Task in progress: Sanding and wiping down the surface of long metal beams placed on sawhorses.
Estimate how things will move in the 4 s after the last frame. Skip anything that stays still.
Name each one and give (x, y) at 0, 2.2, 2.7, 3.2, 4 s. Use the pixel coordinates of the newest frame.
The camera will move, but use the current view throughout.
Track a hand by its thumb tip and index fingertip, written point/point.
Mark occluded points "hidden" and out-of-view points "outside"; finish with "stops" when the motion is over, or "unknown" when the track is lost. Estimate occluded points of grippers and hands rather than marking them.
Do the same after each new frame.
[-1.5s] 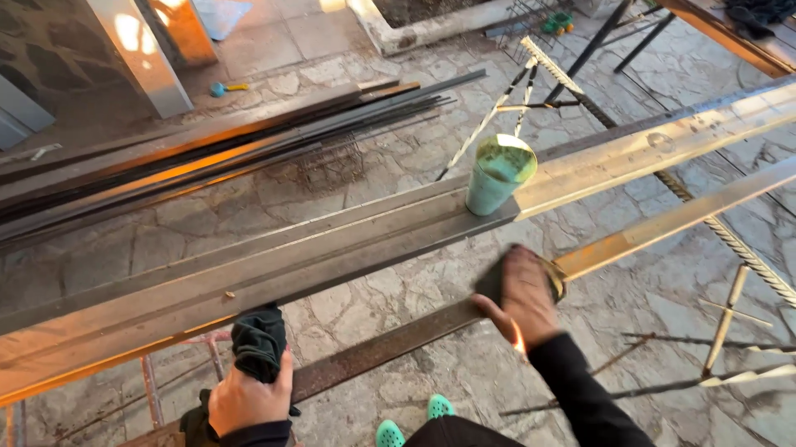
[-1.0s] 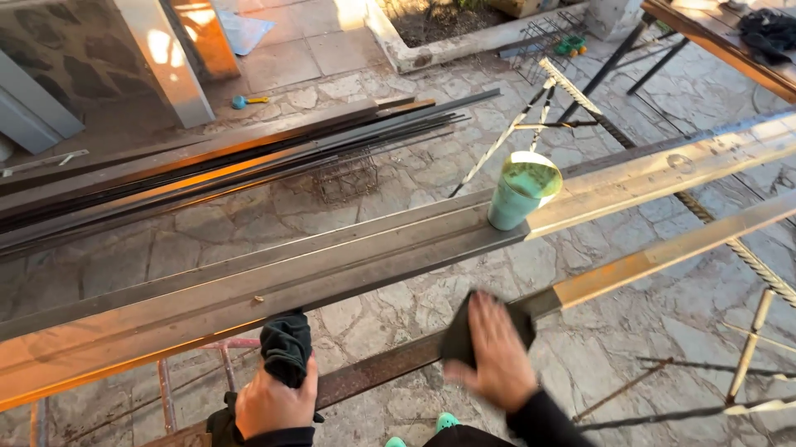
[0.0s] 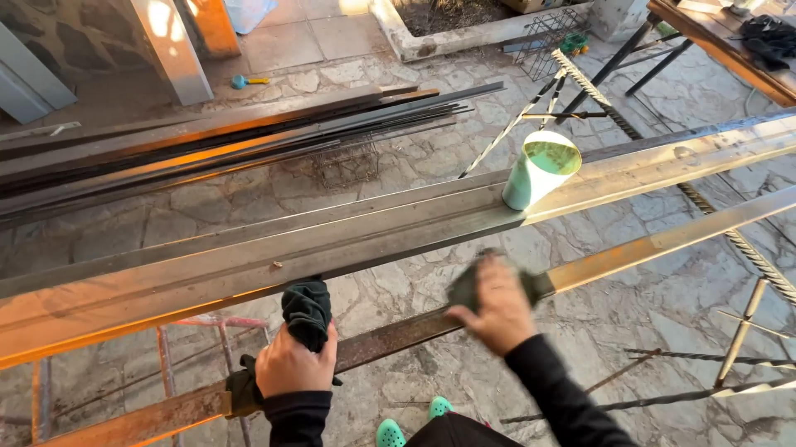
black sandpaper sheet: (493, 287) (568, 266) (532, 308) (595, 273) (519, 290)
dark green rag: (305, 319) (311, 314) (284, 321) (279, 321) (293, 317)
left hand: (328, 325)/(302, 332) (331, 315)/(330, 334) (311, 328)/(283, 351) (306, 329)/(281, 358) (319, 323)/(291, 343)
right hand: (448, 318)/(480, 269) (528, 290)/(561, 244) (505, 340)/(536, 274) (544, 312)/(579, 258) (479, 340)/(508, 270)

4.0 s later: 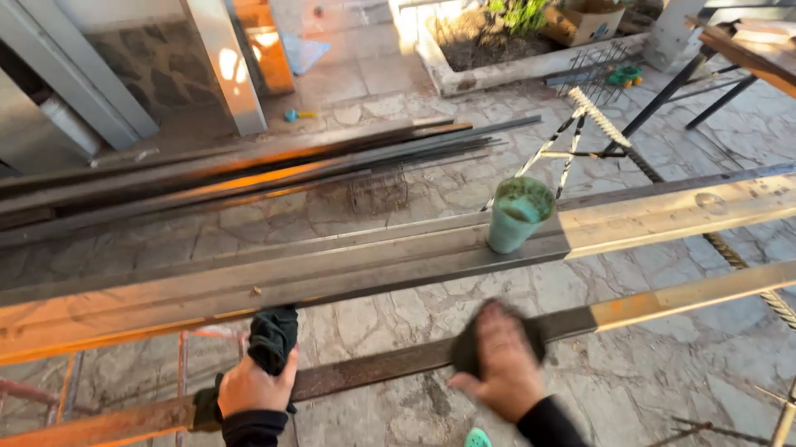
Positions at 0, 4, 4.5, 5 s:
black sandpaper sheet: (494, 343) (588, 325) (517, 356) (605, 335)
right hand: (448, 391)/(483, 321) (556, 322)/(600, 301) (490, 370)/(539, 323) (575, 322)/(631, 302)

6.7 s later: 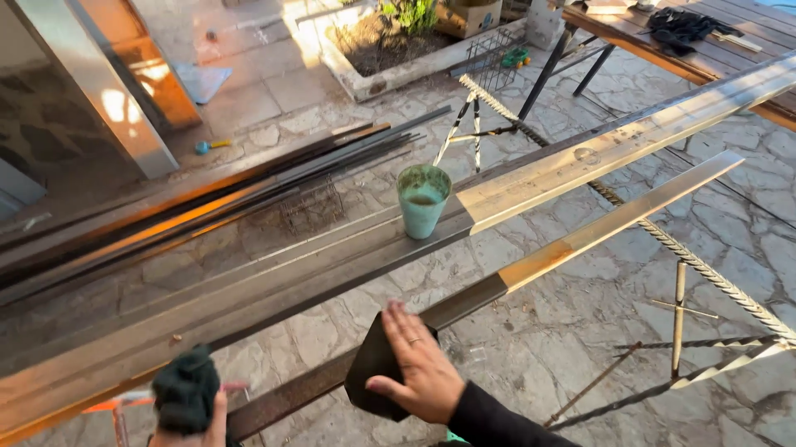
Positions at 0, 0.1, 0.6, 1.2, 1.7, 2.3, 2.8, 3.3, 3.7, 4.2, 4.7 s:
black sandpaper sheet: (386, 365) (386, 361) (401, 358) (401, 358) (408, 350) (408, 348) (407, 353) (405, 352) (405, 346) (409, 330) (396, 328)
dark green rag: (187, 391) (188, 396) (480, 383) (572, 344) (552, 247) (456, 293) (460, 304) (606, 316) (535, 257) (520, 266) (442, 301)
left hand: (219, 385)/(217, 424) (230, 386)/(201, 371) (457, 393)/(455, 376) (515, 351)/(504, 321) (429, 356)/(413, 339) (425, 355)/(413, 336) (405, 380)/(391, 359) (410, 373)/(397, 353) (418, 374)/(406, 351) (426, 342)/(416, 323) (405, 355)/(394, 334)
right hand: (367, 382)/(382, 311) (388, 381)/(390, 310) (502, 343)/(467, 324) (636, 292)/(594, 305) (554, 251)/(564, 224) (454, 321)/(472, 272) (472, 327)/(463, 289) (645, 291)/(608, 269) (522, 248)/(541, 219) (532, 261)/(528, 240) (445, 304)/(446, 276)

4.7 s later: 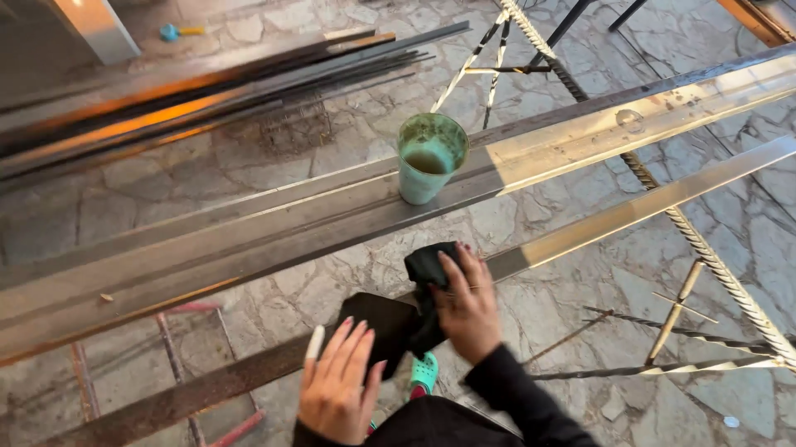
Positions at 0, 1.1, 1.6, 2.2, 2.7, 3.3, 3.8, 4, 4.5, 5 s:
black sandpaper sheet: (376, 332) (345, 385) (357, 356) (412, 319) (363, 354) (366, 360) (414, 319) (368, 366) (404, 325) (375, 309)
dark green rag: (433, 283) (258, 422) outside (158, 347) (166, 341) (163, 342) stops
left hand: (383, 356)/(372, 331) (306, 420)/(273, 390) outside (174, 372)/(119, 338) (180, 362)/(128, 333) (181, 363)/(123, 334) (166, 370)/(122, 339) (165, 370)/(122, 337) (166, 357)/(123, 338) (172, 362)/(127, 339)
right hand: (434, 286)/(442, 256) outside/(265, 422) (319, 398)/(333, 326) (372, 348)/(397, 293) (323, 392)/(343, 322) (325, 388)/(347, 308) (371, 339)/(414, 277) (325, 412)/(359, 318) (360, 365)/(403, 286) (323, 343)/(367, 273)

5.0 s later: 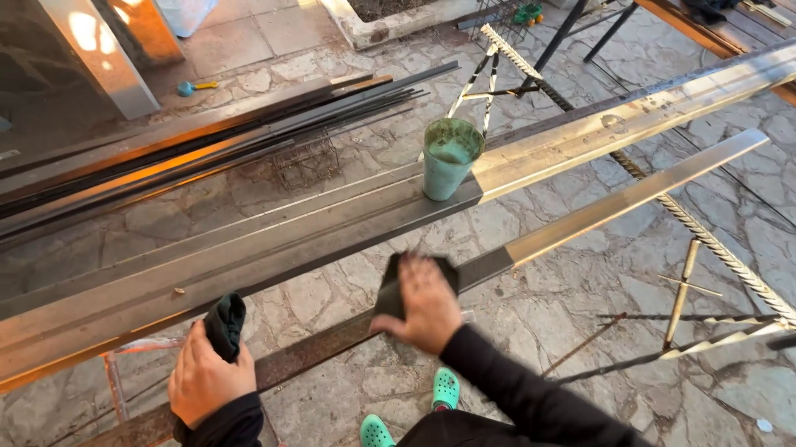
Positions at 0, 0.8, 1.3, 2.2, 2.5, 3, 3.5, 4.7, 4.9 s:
black sandpaper sheet: (414, 287) (404, 323) (447, 295) (415, 306) (423, 284) (418, 323) (452, 294) (456, 306) (458, 305)
right hand: (369, 322)/(402, 261) (368, 383)/(388, 293) (412, 330)/(441, 265) (379, 349)/(405, 270) (376, 313)/(408, 266) (385, 378)/(404, 290) (422, 334)/(446, 264) (415, 361)/(430, 299) (438, 347)/(436, 295)

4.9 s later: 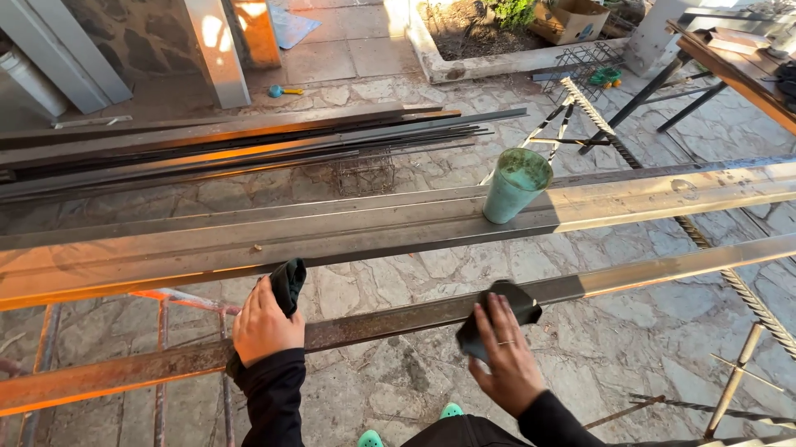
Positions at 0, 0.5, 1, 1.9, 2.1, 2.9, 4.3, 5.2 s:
black sandpaper sheet: (498, 318) (586, 282) (590, 164) (512, 166) (525, 166) (527, 270) (499, 325) (541, 294)
right hand: (469, 357)/(478, 305) (621, 292)/(614, 263) (649, 188)/(631, 123) (525, 162)/(511, 160) (519, 159)/(519, 142) (576, 296)/(563, 273) (443, 346)/(477, 284) (484, 293)/(529, 262)

